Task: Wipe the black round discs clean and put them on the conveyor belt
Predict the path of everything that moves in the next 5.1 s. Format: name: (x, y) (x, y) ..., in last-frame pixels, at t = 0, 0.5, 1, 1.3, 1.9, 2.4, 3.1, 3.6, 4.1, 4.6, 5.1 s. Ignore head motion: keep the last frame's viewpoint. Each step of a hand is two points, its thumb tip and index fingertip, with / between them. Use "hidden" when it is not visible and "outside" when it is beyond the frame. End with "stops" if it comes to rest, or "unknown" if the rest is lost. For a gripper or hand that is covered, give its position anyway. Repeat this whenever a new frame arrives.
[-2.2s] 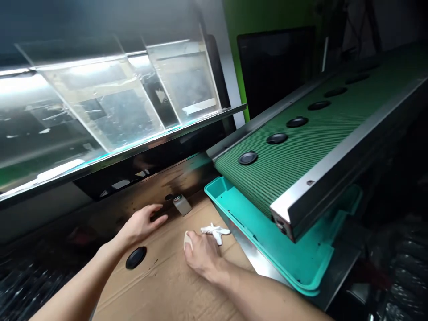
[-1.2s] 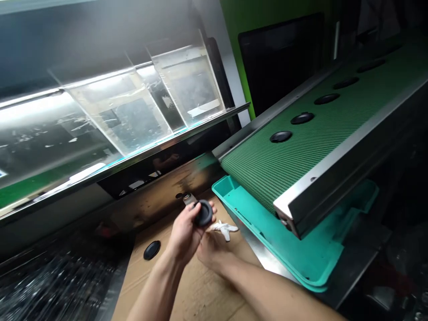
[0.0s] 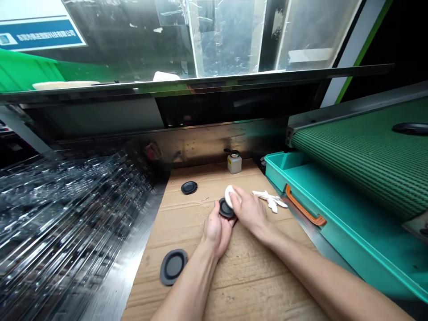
white round wiping pad: (230, 195) (232, 196) (232, 219) (232, 216) (225, 211) (223, 208) (240, 197) (240, 196) (226, 217) (243, 198) (242, 200)
black round disc: (226, 209) (226, 209) (224, 209) (225, 209) (222, 215) (222, 215) (235, 212) (244, 217) (221, 204) (227, 210) (239, 230)
left hand: (219, 202)/(231, 198) (220, 202)/(230, 198) (222, 202)/(232, 199) (222, 203)/(231, 199) (219, 203)/(231, 199) (220, 202)/(230, 198) (242, 212)/(230, 195) (258, 228)/(236, 194) (217, 202)/(224, 196) (221, 203)/(229, 201) (246, 232)/(237, 220)
right hand: (229, 203)/(230, 194) (231, 206)/(229, 194) (234, 211)/(227, 210) (237, 208)/(230, 206) (232, 202)/(228, 192) (230, 202)/(228, 191) (244, 195)/(241, 190) (243, 196)/(241, 191) (229, 209)/(226, 202) (243, 197)/(243, 188) (243, 199)/(243, 192)

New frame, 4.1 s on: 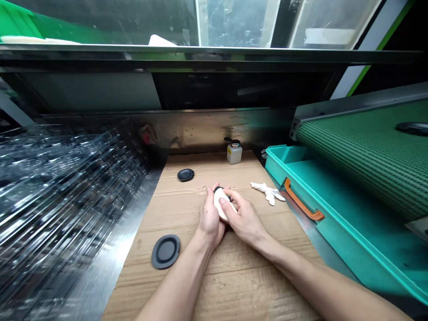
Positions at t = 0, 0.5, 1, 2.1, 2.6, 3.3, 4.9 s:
white round wiping pad: (223, 204) (242, 187) (240, 189) (240, 189) (240, 189) (240, 189) hidden
black round disc: (219, 192) (226, 198) (236, 218) (219, 248) (214, 242) (176, 252) hidden
black round disc: (413, 128) (413, 128) hidden hidden hidden hidden outside
dark gray round disc: (166, 251) (166, 251) (166, 251) (166, 251) (166, 251) (157, 254) hidden
left hand: (215, 188)/(223, 183) (219, 190)/(228, 189) (243, 220)/(234, 208) (232, 255)/(218, 235) (216, 251)/(208, 243) (167, 269)/(171, 235) outside/(409, 115)
right hand: (227, 196)/(224, 189) (242, 186)/(243, 178) (242, 188)/(242, 181) stops

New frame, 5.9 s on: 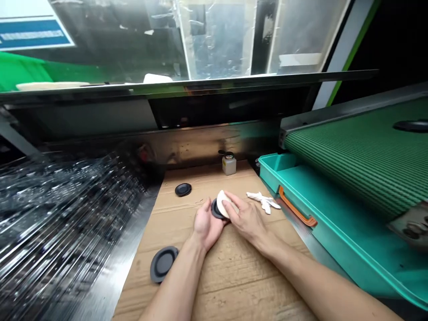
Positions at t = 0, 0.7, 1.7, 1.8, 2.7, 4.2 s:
white round wiping pad: (223, 203) (220, 208) (223, 211) (224, 198) (220, 208) (237, 198)
black round disc: (217, 210) hidden (218, 213) (221, 208) hidden (238, 226)
left hand: (212, 197)/(225, 196) (214, 198)/(224, 195) (216, 197)/(225, 194) (216, 197)/(226, 194) (216, 199)/(226, 195) (242, 215)/(238, 221)
right hand: (227, 201)/(227, 192) (223, 208)/(223, 195) (225, 204)/(223, 195) (227, 199)/(225, 192) (226, 202)/(226, 192) (238, 196)/(239, 192)

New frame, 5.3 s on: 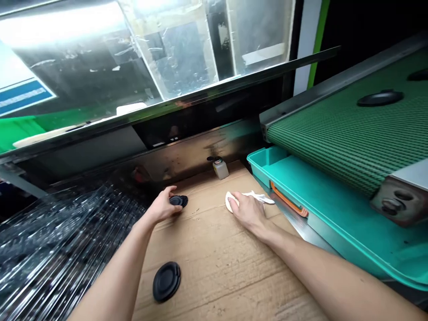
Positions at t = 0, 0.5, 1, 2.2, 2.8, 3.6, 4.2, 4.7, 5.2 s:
white round wiping pad: (230, 202) (230, 201) (230, 201) (222, 238) (217, 234) (227, 213) stops
black round disc: (176, 202) (177, 223) (177, 227) stops
black round disc: (183, 201) (183, 201) (182, 200) (208, 219) (210, 221) (156, 217) (183, 205) (190, 203) (172, 206)
black round disc: hidden hidden (187, 208) (187, 208) (187, 208) (187, 208) (187, 208) (192, 207) (174, 208)
left hand: (183, 207)/(178, 189) (180, 218)/(179, 197) (188, 205)/(183, 198) (198, 208)/(210, 204) (203, 209)/(215, 206) (165, 210)/(163, 207) (192, 201)/(189, 198) (197, 209)/(195, 199) (179, 210)/(171, 199)
right hand: (232, 198)/(232, 196) (232, 198)/(233, 198) (231, 199)/(232, 197) (217, 228)/(214, 230) (217, 222)/(212, 223) (227, 206)/(225, 206) stops

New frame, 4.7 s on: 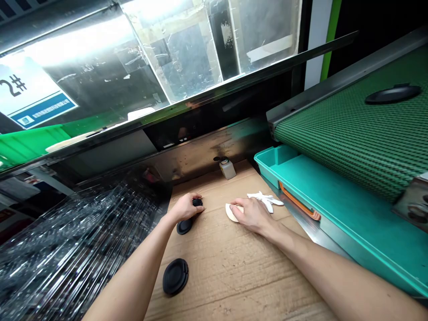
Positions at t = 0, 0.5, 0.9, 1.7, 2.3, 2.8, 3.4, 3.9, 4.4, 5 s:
white round wiping pad: (232, 212) (232, 212) (230, 211) (230, 208) hidden hidden (223, 202) (227, 197) (232, 206) (231, 216)
black round disc: (185, 226) (185, 226) (172, 208) (179, 204) stops
black round disc: (393, 95) (393, 95) (393, 95) (393, 95) (394, 77) (227, 208) (222, 214) (224, 211) (223, 212) (224, 206)
black round disc: (197, 202) (180, 205) (182, 205) hidden hidden hidden hidden hidden hidden hidden
black round disc: (198, 207) (181, 207) hidden hidden hidden hidden hidden hidden hidden hidden
left hand: (203, 209)/(201, 198) (186, 209)/(179, 198) (181, 213)/(178, 198) (195, 184)/(187, 179) outside/(386, 84) (224, 195)/(230, 193) (213, 205)/(225, 199) (214, 207)/(223, 200) (215, 205)/(223, 201) (218, 205)/(227, 203)

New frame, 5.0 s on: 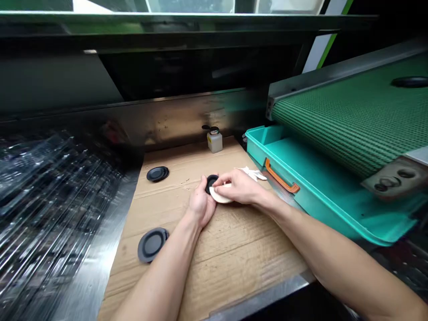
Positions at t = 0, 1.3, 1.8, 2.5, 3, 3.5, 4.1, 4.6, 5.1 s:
white round wiping pad: (220, 193) (220, 175) (226, 176) (216, 192) (217, 202) (214, 185) (226, 181) stops
black round disc: (212, 184) (215, 190) (213, 193) (210, 187) (211, 190) (210, 191) (208, 192) (206, 191) (220, 196)
left hand: (207, 182)/(217, 180) (207, 183)/(216, 180) (204, 183)/(216, 181) (206, 183)/(214, 178) (205, 183)/(214, 180) (205, 184)/(214, 180) (197, 188)/(206, 182) (192, 186)/(205, 180) (236, 202)/(211, 173)
right hand: (224, 193)/(219, 193) (221, 178)/(220, 171) (231, 171)/(229, 167) (216, 188)/(214, 188) (219, 188)/(216, 188) (221, 180)/(218, 174) (229, 178)/(227, 175) stops

